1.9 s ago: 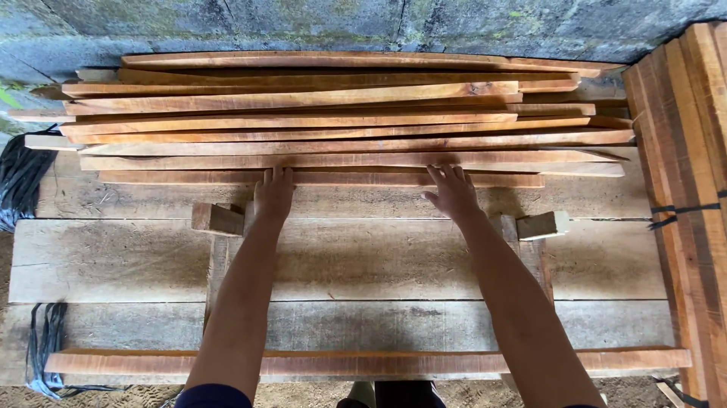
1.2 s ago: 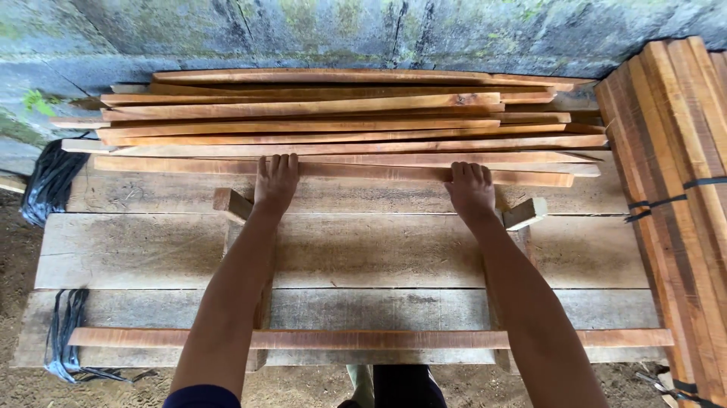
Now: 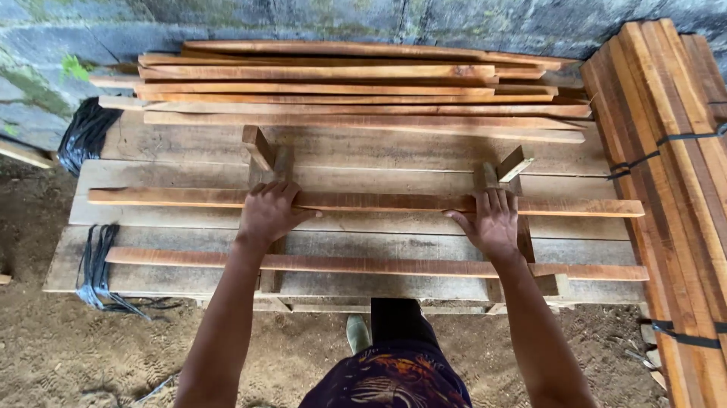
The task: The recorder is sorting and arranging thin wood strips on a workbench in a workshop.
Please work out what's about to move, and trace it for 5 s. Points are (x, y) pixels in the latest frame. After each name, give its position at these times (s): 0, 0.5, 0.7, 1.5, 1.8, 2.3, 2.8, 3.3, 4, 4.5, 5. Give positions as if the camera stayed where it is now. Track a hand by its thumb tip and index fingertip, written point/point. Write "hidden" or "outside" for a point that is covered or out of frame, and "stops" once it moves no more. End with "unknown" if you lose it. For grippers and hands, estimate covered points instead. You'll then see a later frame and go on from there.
reddish-brown wood strip: (366, 202) (368, 236) (367, 237) (369, 229) (370, 238) (372, 253) stops
left hand: (314, 213)/(294, 192) (324, 241)/(312, 234) (323, 245)/(312, 236) (325, 238)/(311, 224) (320, 242)/(318, 229) (321, 257)/(306, 257) (330, 255)/(307, 261) (354, 256)/(330, 259) (323, 254)/(307, 248) (330, 236)/(309, 238) (320, 193)/(316, 183)
right hand: (438, 213)/(469, 192) (444, 248)/(455, 236) (444, 252)/(453, 239) (438, 239)/(448, 225) (438, 248)/(441, 231) (442, 260)/(447, 260) (429, 262)/(448, 267) (406, 255)/(426, 261) (455, 247)/(473, 255) (456, 230)/(467, 237) (451, 168)/(459, 164)

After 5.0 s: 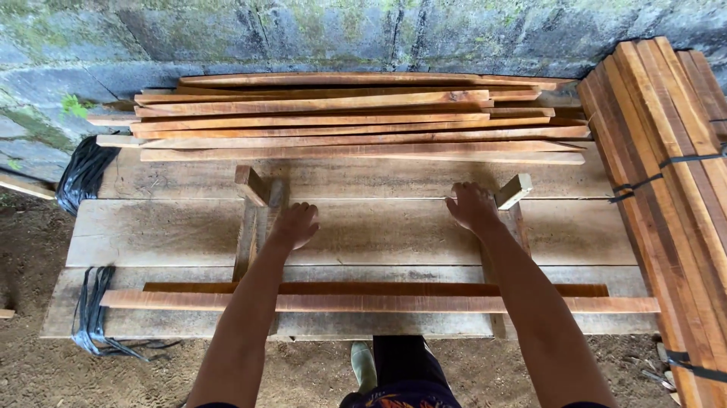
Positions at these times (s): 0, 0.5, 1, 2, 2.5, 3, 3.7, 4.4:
light orange wood strip: (310, 121) (310, 121) (310, 121) (314, 126) (339, 139) (347, 165) (368, 234) (371, 277)
left hand: (317, 226)/(312, 216) (287, 168)/(284, 154) (270, 128)/(267, 112) (276, 139)/(274, 112) (302, 149)/(292, 133) (312, 177)/(302, 158) (312, 247)/(304, 226) (317, 285)/(309, 270)
right hand: (448, 199)/(456, 194) (435, 156)/(436, 141) (411, 114)/(412, 95) (435, 123)/(440, 100) (471, 146)/(467, 130) (439, 175)/(450, 151) (455, 247)/(473, 222) (449, 283)/(455, 272)

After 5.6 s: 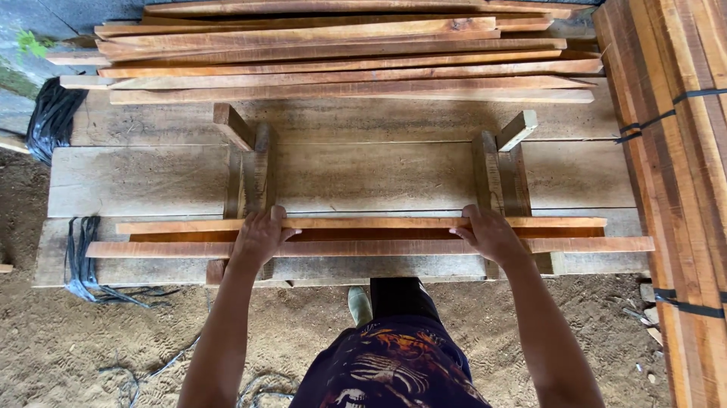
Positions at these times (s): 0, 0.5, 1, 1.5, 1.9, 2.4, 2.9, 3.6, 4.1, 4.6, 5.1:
light orange wood strip: (362, 223) (368, 228) (363, 220) (366, 226) (366, 230) (365, 229) (365, 202) (362, 215) stops
left hand: (293, 230)/(279, 218) (300, 232)/(291, 222) (292, 230)/(279, 216) (301, 235)/(292, 221) (322, 237)/(312, 226) (319, 237)/(310, 227) (318, 208)/(311, 195) (315, 222)/(301, 219) (311, 211)/(303, 219) (296, 203)/(290, 209) (302, 202)/(295, 208)
right hand: (460, 230)/(467, 218) (457, 235)/(466, 220) (458, 229)/(471, 215) (462, 231)/(471, 219) (447, 238)/(453, 224) (448, 234)/(453, 227) (443, 209)/(452, 197) (440, 221)/(452, 217) (442, 219)/(462, 214) (457, 204)/(469, 208) (465, 197)/(472, 202)

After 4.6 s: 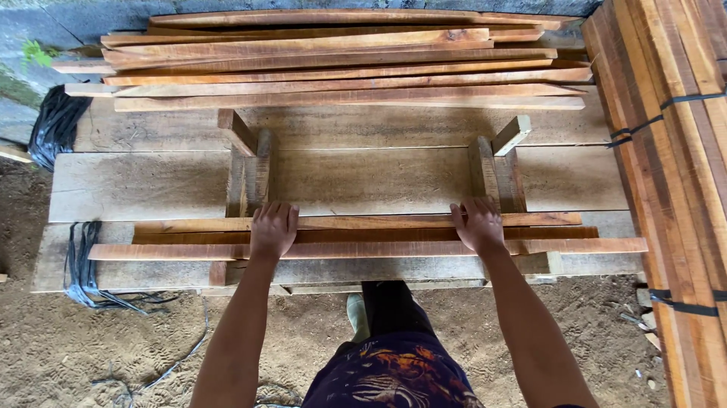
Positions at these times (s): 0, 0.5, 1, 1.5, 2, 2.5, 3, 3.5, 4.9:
wood strip with a dark knot: (298, 43) (298, 43) (298, 43) (298, 43) (298, 43) (298, 43) (290, 49) (302, 59) (370, 187)
left hand: (296, 208)/(290, 214) (301, 206)/(294, 213) (308, 197)/(293, 210) (301, 148)/(297, 138) (296, 114)/(292, 97) (262, 57)/(255, 34) (250, 56)/(245, 44) (265, 77)/(258, 63) (307, 201)/(295, 173)
right hand: (452, 206)/(464, 211) (460, 199)/(466, 205) (448, 190)/(458, 197) (435, 128)/(437, 117) (417, 94)/(415, 70) (411, 45)/(411, 19) (404, 43)/(408, 30) (424, 56)/(429, 35) (450, 189)/(449, 166)

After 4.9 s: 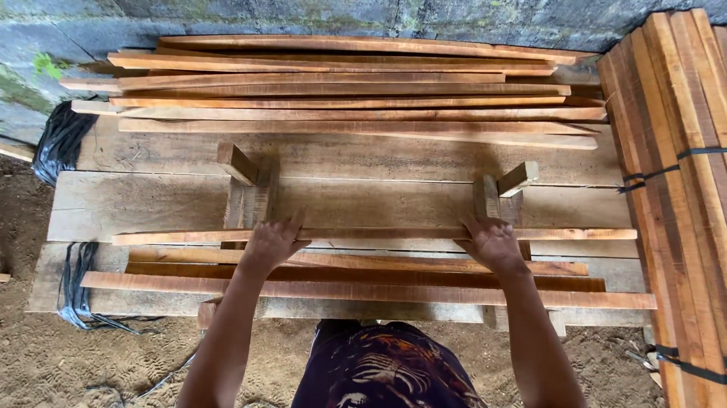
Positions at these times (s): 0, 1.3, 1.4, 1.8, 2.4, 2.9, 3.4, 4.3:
wood strip with a dark knot: (375, 233) (365, 265) (367, 267) (366, 267) (362, 265) (368, 266) (365, 257) (371, 243)
left hand: (309, 244)/(299, 215) (293, 273)/(289, 255) (294, 271)/(290, 256) (295, 272)/(292, 256) (299, 276)/(286, 254) (295, 272)/(290, 254) (288, 261)/(282, 246) (303, 246)/(298, 235)
right hand: (458, 242)/(458, 216) (459, 276)/(459, 258) (456, 277)/(458, 260) (456, 281)/(464, 264) (453, 281)/(463, 261) (456, 279)/(460, 262) (454, 267)/(462, 253) (443, 255)/(451, 243)

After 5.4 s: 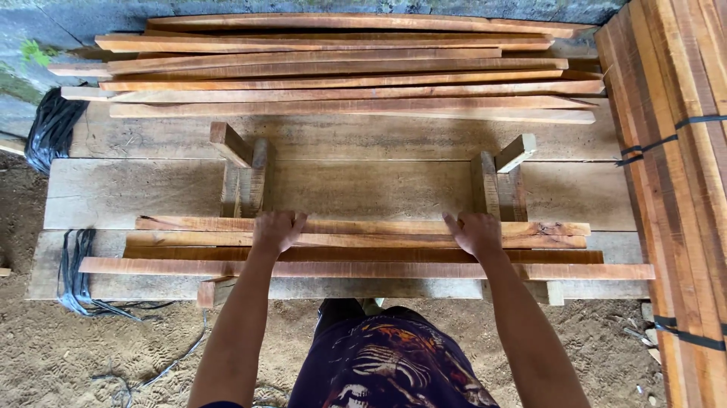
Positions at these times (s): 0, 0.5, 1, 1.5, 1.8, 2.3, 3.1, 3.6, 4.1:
long orange wood strip: (332, 82) (332, 82) (332, 82) (332, 82) (335, 76) (335, 84) (348, 88) (355, 152) (366, 206)
left hand: (306, 217)/(291, 233) (308, 214)/(296, 218) (302, 146)/(300, 145) (290, 87)/(280, 76) (291, 83)/(275, 70) (284, 98)/(271, 76) (285, 91)/(266, 71) (278, 159)/(259, 137) (286, 214)/(276, 192)
right hand: (443, 220)/(464, 233) (445, 208)/(450, 210) (438, 135)/(444, 137) (430, 85)/(434, 81) (411, 73)/(424, 60) (416, 73)/(436, 61) (457, 101)/(472, 80) (459, 162)/(476, 134) (458, 217)/(469, 196)

